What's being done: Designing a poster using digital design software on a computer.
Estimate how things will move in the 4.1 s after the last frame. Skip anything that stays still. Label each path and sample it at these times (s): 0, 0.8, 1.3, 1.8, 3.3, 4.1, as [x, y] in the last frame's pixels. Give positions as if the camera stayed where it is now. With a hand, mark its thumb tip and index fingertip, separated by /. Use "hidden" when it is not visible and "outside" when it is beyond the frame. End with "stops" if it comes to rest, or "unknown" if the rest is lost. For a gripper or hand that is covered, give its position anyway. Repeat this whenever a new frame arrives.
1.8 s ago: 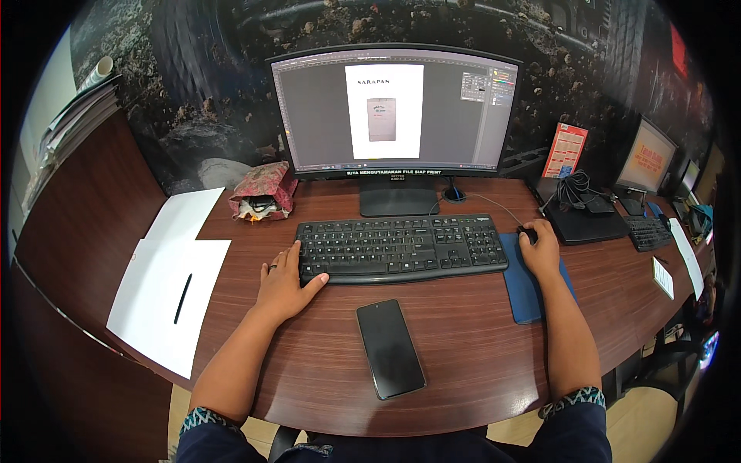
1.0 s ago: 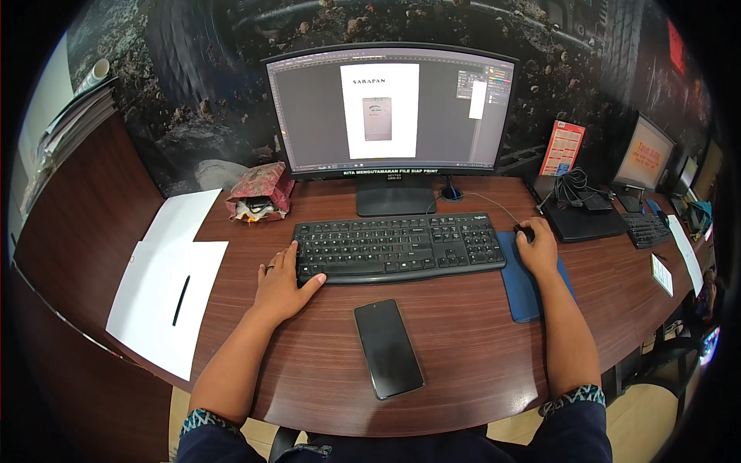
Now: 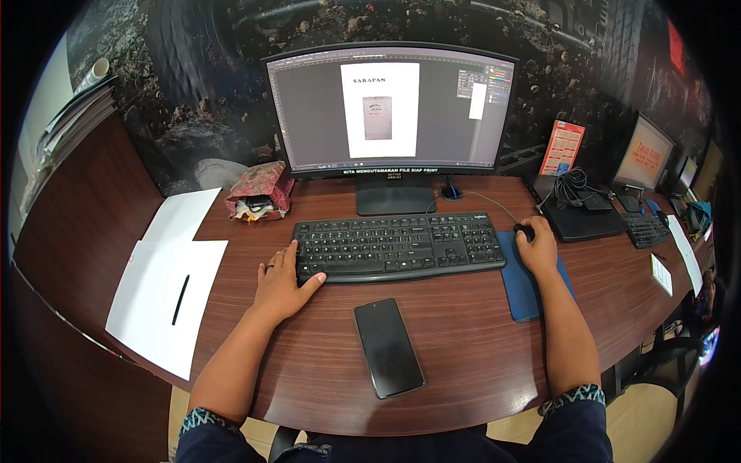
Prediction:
left hand: [321, 278]/[290, 242] [321, 278]/[290, 241] [321, 277]/[290, 243] [345, 267]/[328, 242] [314, 275]/[293, 264] [315, 275]/[294, 264]

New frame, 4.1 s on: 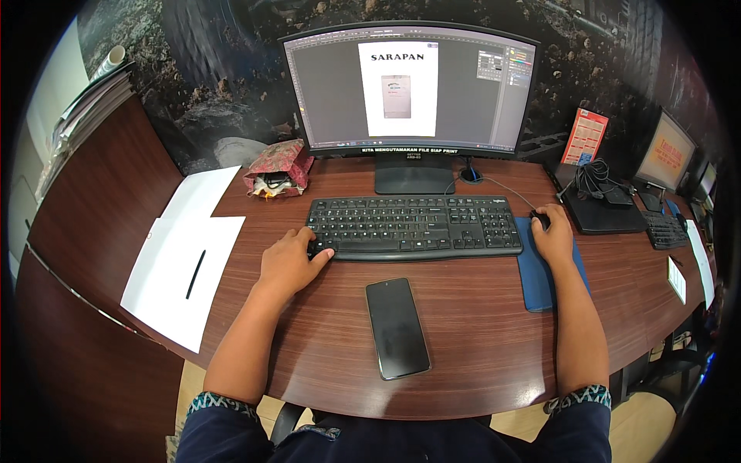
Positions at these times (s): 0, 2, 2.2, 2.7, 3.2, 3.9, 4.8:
left hand: [330, 252]/[309, 241] [335, 258]/[308, 215] stops

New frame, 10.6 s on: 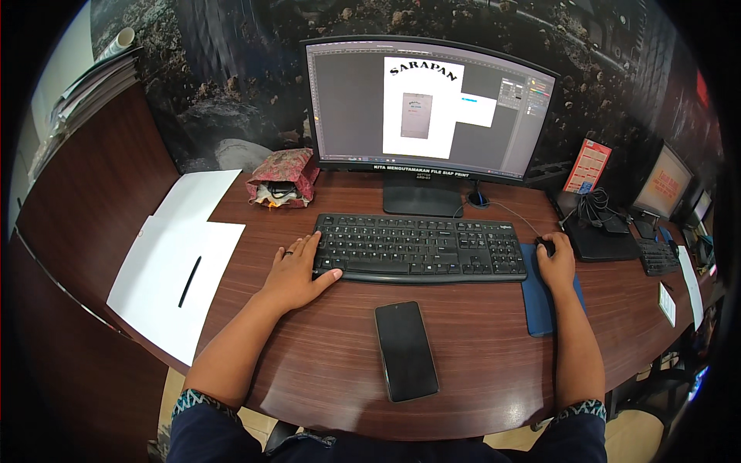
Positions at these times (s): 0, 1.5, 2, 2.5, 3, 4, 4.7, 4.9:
left hand: [336, 274]/[313, 234] [323, 268]/[301, 227] [322, 274]/[301, 228] [320, 274]/[303, 230] unknown

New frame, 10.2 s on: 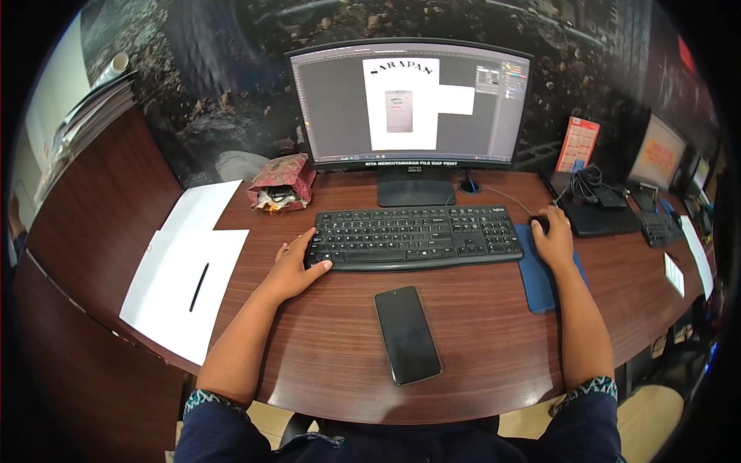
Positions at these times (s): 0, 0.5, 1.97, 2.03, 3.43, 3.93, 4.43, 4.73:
right hand: [535, 225]/[540, 212] [538, 223]/[540, 214] [507, 241]/[503, 234] [506, 241]/[502, 234] [535, 225]/[537, 216] stops

